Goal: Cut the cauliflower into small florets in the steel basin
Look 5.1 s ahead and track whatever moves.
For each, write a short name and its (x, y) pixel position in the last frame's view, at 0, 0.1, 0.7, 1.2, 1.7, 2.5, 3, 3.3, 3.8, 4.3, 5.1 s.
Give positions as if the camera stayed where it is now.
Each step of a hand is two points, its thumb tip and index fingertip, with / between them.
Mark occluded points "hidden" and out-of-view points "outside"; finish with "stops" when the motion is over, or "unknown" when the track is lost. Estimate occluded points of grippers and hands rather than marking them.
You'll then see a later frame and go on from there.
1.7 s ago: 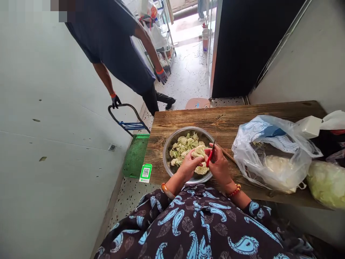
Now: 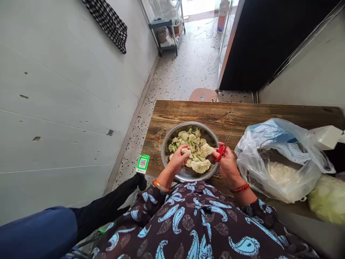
red-handled scissors: (222, 150) (221, 153) (212, 163) (212, 177) (213, 176) (218, 174) (216, 176) (224, 166) (211, 165) (219, 166) (228, 155)
small cauliflower piece: (207, 150) (206, 151) (189, 152) (194, 155) (196, 156) (200, 155) (201, 155) (202, 158) (203, 163) (208, 167) hidden
left hand: (192, 155)/(190, 147) (192, 154)/(188, 144) (188, 154)/(186, 149) (193, 156)/(192, 151) (195, 157)/(193, 152) (199, 157)/(198, 151) (200, 157)/(198, 152) (201, 158)/(200, 157) (210, 165)/(209, 164) (210, 172)/(209, 166) (200, 172)/(202, 164)
right hand: (214, 151)/(219, 145) (213, 152)/(218, 147) (206, 166)/(205, 158) (206, 180)/(201, 171) (209, 179)/(203, 172) (212, 176)/(206, 172) (212, 178)/(208, 174) (216, 169)/(217, 158) (211, 168)/(206, 159) (216, 166)/(215, 156) (219, 158)/(222, 149)

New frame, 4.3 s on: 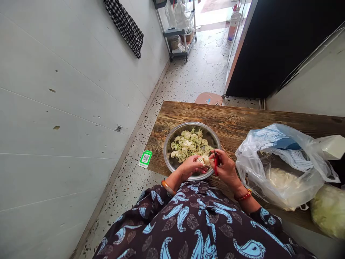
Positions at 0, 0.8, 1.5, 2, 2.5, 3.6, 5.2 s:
red-handled scissors: (216, 161) (225, 152) (223, 158) (210, 154) (221, 156) (223, 153) (211, 161)
large cauliflower piece: hidden (202, 165) (189, 152) (189, 152) (199, 153) (204, 150) (205, 147)
left hand: (206, 166)/(206, 161) (199, 168)/(201, 161) (187, 159)/(188, 152) (180, 151)/(190, 148) (183, 148)/(191, 147) (204, 153)/(203, 141) (205, 150)/(199, 147)
right hand: (212, 161)/(213, 152) (217, 154)/(221, 147) (215, 158)/(219, 153) (201, 157)/(203, 148) (210, 157)/(216, 147) (215, 155)/(215, 149) (205, 151)/(204, 148)

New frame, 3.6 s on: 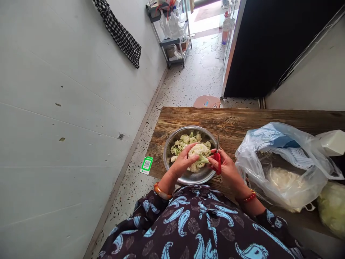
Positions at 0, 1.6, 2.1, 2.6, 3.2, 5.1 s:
red-handled scissors: (218, 156) (208, 164) (208, 162) (209, 159) (220, 161) (211, 161)
large cauliflower piece: (199, 154) (201, 151) (202, 146) (204, 146) (219, 147) (198, 145)
left hand: (198, 157)/(198, 145) (201, 154)/(196, 151) (199, 151)/(198, 154) (203, 151)/(200, 151) (188, 147)/(186, 148) (198, 150)/(199, 149)
right hand: (210, 159)/(211, 153) (201, 155)/(201, 152) unknown

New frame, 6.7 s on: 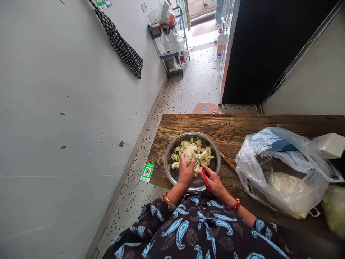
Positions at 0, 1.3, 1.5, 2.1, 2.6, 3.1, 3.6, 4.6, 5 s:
red-handled scissors: (204, 176) (208, 161) (204, 160) (205, 160) (207, 160) (209, 157) (193, 161) (204, 182) (208, 184)
large cauliflower piece: (191, 155) (196, 158) (195, 159) (196, 159) (195, 160) (183, 160) (181, 162) (181, 157) (185, 157)
left hand: (194, 157)/(189, 153) (199, 164)/(195, 156) (199, 165)/(196, 157) (201, 165)/(198, 158) (193, 162)/(195, 158) (184, 166)/(183, 152) (182, 168)/(182, 155) (181, 163)/(184, 154) (185, 162)/(190, 157)
right hand: (199, 173)/(197, 165) (200, 161)/(203, 152) (197, 163)/(200, 152) (198, 164)/(200, 151) (200, 162)/(201, 154) (201, 157)/(205, 149) (185, 163)/(190, 156) (199, 186)/(197, 172) (202, 186)/(199, 172)

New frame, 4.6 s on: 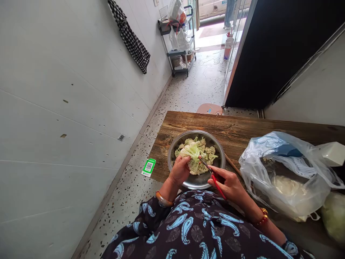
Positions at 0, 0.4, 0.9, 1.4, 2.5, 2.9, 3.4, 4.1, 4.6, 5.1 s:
red-handled scissors: (213, 177) (217, 180) (221, 175) (219, 174) (221, 169) (218, 178) (217, 176) (219, 174) (221, 176) (218, 179)
large cauliflower piece: (191, 151) (195, 151) (199, 151) (199, 151) (192, 153) (193, 154) (197, 153) (202, 155) (205, 154) (203, 153)
left hand: (192, 157)/(193, 148) (196, 156)/(200, 152) (201, 156)/(198, 145) (202, 157)/(198, 146) (194, 159)/(193, 148) (191, 155)/(195, 152) (199, 157)/(198, 150) (200, 160)/(199, 148) stops
right hand: (209, 180)/(206, 167) (212, 181)/(208, 167) (215, 178)/(211, 166) (214, 177)/(210, 166) (214, 168)/(211, 159) (213, 180)/(209, 169) (214, 178)/(211, 167) (220, 177)/(214, 167) (217, 181)/(212, 168) (213, 181)/(209, 172)

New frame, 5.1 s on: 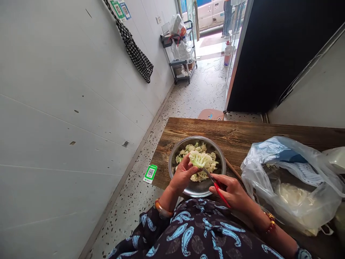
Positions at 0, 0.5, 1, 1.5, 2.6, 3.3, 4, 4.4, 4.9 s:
red-handled scissors: (216, 186) (213, 187) (213, 188) (210, 185) (206, 192) (208, 186) stops
large cauliflower piece: (199, 160) (199, 162) (198, 162) (197, 160) (184, 158) (184, 158) (188, 158) (192, 157) (195, 159)
left hand: (198, 168)/(196, 154) (197, 169)/(195, 158) (196, 168)/(193, 158) (195, 166)/(193, 156) (181, 163)/(181, 156) (184, 165)/(182, 158) (188, 163)/(182, 157) (192, 164)/(185, 158) (196, 165)/(189, 160)
right hand: (210, 188)/(207, 179) (208, 189)/(211, 191) (207, 189)/(206, 180) (204, 186)/(203, 178) (197, 193)/(196, 186) (201, 188)/(199, 179) (204, 187)/(204, 178) (203, 186)/(200, 180) (202, 183)/(198, 180)

